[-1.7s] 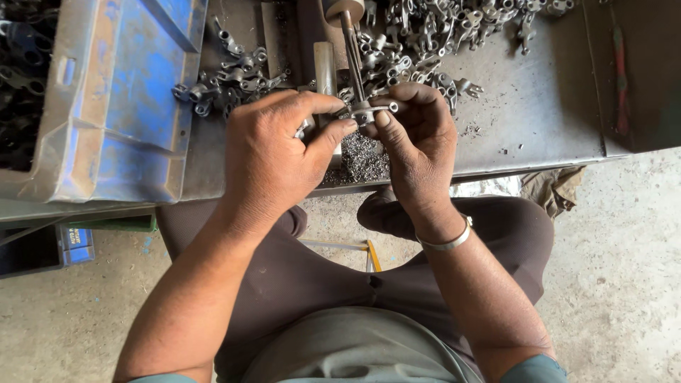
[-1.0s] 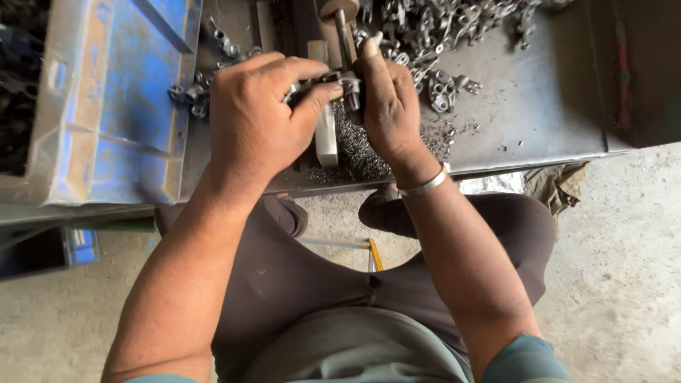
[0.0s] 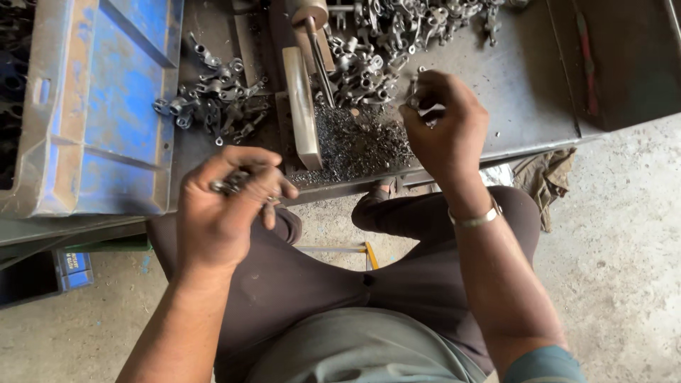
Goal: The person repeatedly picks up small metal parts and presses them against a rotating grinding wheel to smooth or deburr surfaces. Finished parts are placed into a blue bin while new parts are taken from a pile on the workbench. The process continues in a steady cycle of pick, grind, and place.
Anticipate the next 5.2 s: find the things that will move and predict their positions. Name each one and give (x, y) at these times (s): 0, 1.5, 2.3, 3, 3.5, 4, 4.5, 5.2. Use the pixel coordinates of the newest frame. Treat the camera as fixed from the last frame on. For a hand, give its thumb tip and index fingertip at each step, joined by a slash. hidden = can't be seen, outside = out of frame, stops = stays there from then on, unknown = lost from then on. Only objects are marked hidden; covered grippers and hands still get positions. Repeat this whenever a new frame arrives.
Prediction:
metal rocker arm: (421, 98) (321, 76) (301, 194) (64, 158) hidden hidden hidden hidden
metal rocker arm: hidden (431, 101) (426, 112) (418, 113) (350, 110) (336, 120) (328, 105) (328, 146)
left hand: (274, 171)/(275, 165) (315, 82)/(302, 63) (306, 209)/(311, 184) (129, 168)/(122, 138) (57, 88)/(23, 60) (332, 138)/(319, 112) (322, 114)/(306, 86) (317, 143)/(307, 126)
right hand: (405, 108)/(415, 82) (340, 35)/(322, 84) (400, 106)/(408, 94) (416, 115)/(433, 77) (366, 89)/(365, 78) (364, 110)/(374, 87) (353, 63)/(344, 117) (368, 84)/(366, 95)

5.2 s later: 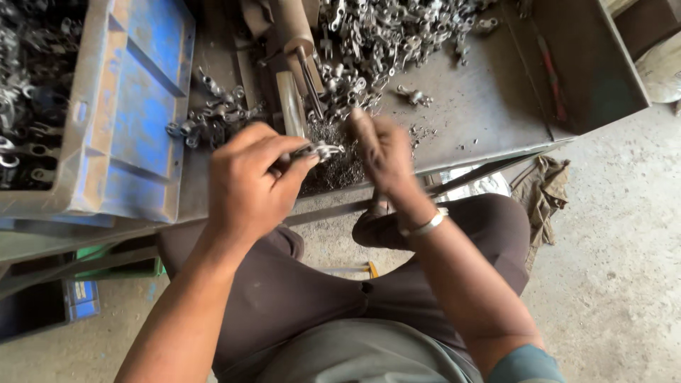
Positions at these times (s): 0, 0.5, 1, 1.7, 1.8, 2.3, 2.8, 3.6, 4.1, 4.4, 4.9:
metal rocker arm: (317, 152) (264, 199) hidden hidden hidden hidden (271, 246) hidden hidden hidden hidden
metal rocker arm: (414, 97) (390, 121) (327, 128) (316, 109) (314, 106) (318, 176) (281, 197) (264, 178) hidden hidden hidden
metal rocker arm: hidden hidden hidden hidden hidden hidden hidden (390, 128) (323, 127) (321, 117) (317, 112)
left hand: (309, 153)/(300, 139) (299, 181)/(295, 169) (315, 136)/(302, 121) (311, 113)/(296, 95) (309, 108)/(295, 93) (313, 186)/(311, 163) (282, 220)/(293, 188) (264, 185)/(265, 157) (316, 143)/(305, 121) (314, 127)/(299, 113) (309, 120)/(295, 106)
right hand: (353, 103)/(353, 113) (390, 123)/(392, 97) (348, 129)/(341, 115) (337, 68)/(326, 116) (333, 62)/(318, 110) (329, 139)/(330, 185) (354, 113)/(338, 96) (385, 120)/(396, 94) (343, 117)/(346, 96) (347, 98)/(337, 127) (339, 75)/(335, 123)

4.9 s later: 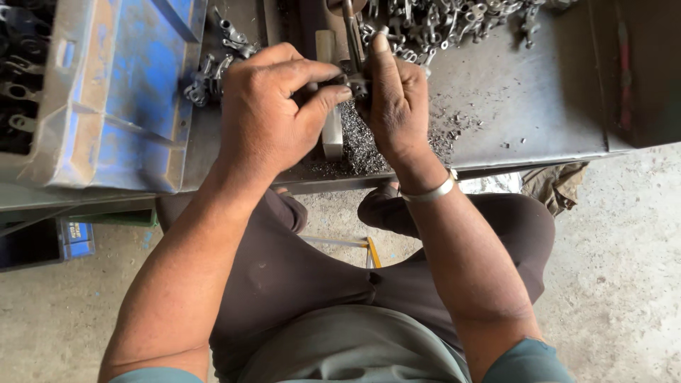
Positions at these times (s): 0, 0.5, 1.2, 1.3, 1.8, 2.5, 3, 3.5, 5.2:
metal rocker arm: (355, 83) (355, 64) (309, 180) (308, 181) (294, 179) (311, 101) hidden hidden hidden
metal rocker arm: hidden hidden hidden hidden (381, 122) (362, 91) (356, 69) (335, 135) hidden
large pile of metal rocker arms: (447, 19) (447, 19) (447, 19) (447, 19) (447, 19) (447, 19) (447, 19) (447, 19) outside
left hand: (346, 93)/(332, 73) (346, 66)/(337, 50) (305, 193)/(316, 161) (302, 196)/(315, 166) (294, 189)/(307, 167) (355, 101)/(332, 82) (348, 73)/(334, 52) (319, 142)/(309, 116) (82, 99)/(51, 66)
right hand: (389, 40)/(372, 98) (383, 12)/(359, 70) (403, 105)/(404, 82) (406, 100)/(403, 77) (402, 111)/(401, 90) (393, 54)/(367, 110) (385, 26)/(358, 85) (410, 93)/(375, 117) (395, 21)/outside

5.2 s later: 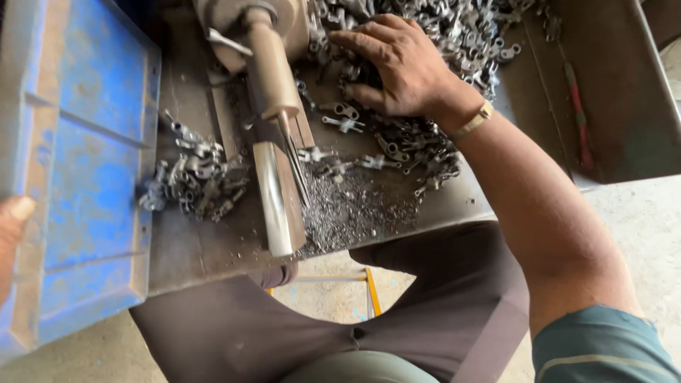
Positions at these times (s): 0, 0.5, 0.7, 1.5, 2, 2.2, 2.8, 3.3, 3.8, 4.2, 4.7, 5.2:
large pile of metal rocker arms: (426, 69) (413, 136) stops
metal rocker arm: hidden hidden hidden (330, 220) (312, 187) (307, 170) (308, 258) (280, 282) (287, 294) hidden hidden hidden
metal rocker arm: hidden hidden hidden hidden hidden hidden hidden (409, 163) (354, 232) (297, 278) (216, 242) hidden
right hand: (346, 88)/(336, 29) (464, 129)/(468, 112) (446, 235)/(445, 218) (352, 213)/(367, 187) (337, 149)/(316, 189) (331, 128)/(310, 173) (330, 220)/(333, 251) (387, 157)/(399, 136) (364, 248)/(367, 200) (350, 256)/(358, 218) (336, 177)/(327, 164) (363, 242)/(362, 199)

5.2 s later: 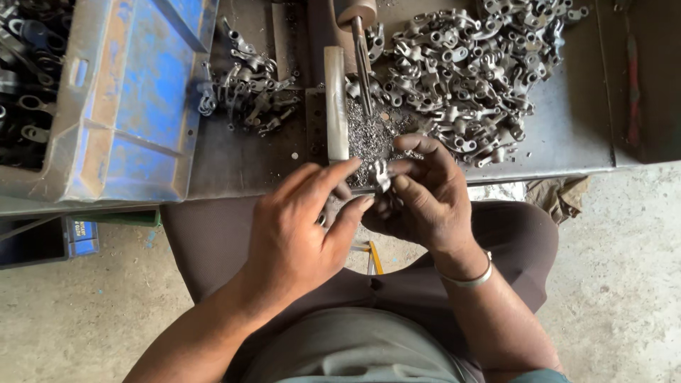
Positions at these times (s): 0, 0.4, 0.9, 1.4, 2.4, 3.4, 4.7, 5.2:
metal rocker arm: (382, 179) (372, 197) (348, 198) (244, 137) hidden hidden hidden hidden
metal rocker arm: hidden (421, 136) (421, 136) (424, 132) (377, 158) (360, 79) (308, 230) (303, 227)
left hand: (363, 203)/(354, 165) (366, 185)/(367, 175) (361, 200)/(353, 179) (272, 127)/(254, 105) (366, 175)/(355, 146) (351, 77)/(338, 57) (333, 193)/(329, 178) (336, 201)/(333, 187)
right hand: (403, 181)/(406, 142) (389, 206)/(399, 162) (370, 207)/(378, 166) (422, 140)/(417, 120) (391, 165)/(396, 136) (385, 24)/(358, 74) (380, 155)/(379, 136) (375, 81)/(370, 79)

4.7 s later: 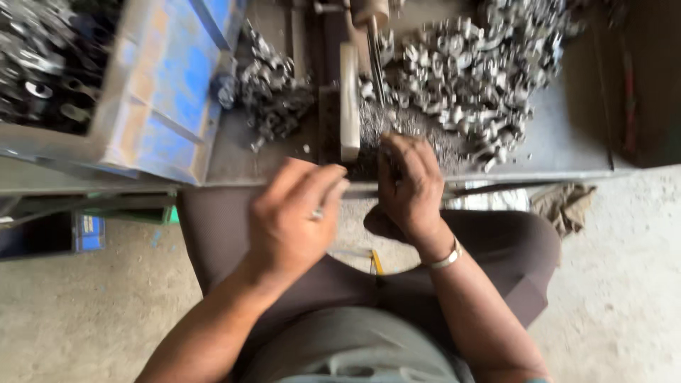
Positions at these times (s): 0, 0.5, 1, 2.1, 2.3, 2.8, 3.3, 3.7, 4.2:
metal rocker arm: (318, 213) (314, 211) (350, 208) (309, 220) (312, 223) (321, 233) (328, 247) (320, 241) (314, 239)
metal rocker arm: hidden hidden (387, 177) (360, 200) (362, 199) (362, 203) (363, 210) (359, 209) (358, 212)
left hand: (342, 183)/(339, 167) (344, 191)/(342, 177) (373, 201)/(372, 165) (346, 213)/(343, 184) (351, 214)/(348, 193) (346, 213)/(343, 205) (346, 214)/(352, 209) (351, 223)/(349, 204) (352, 224)/(346, 206)
right hand: (386, 154)/(385, 136) (383, 86)/(378, 84) (402, 182)/(414, 149) (366, 214)/(393, 184) (367, 212)/(388, 194) (359, 211)/(383, 193) (361, 209)/(380, 197) (358, 221)/(375, 188) (355, 233)/(368, 195)

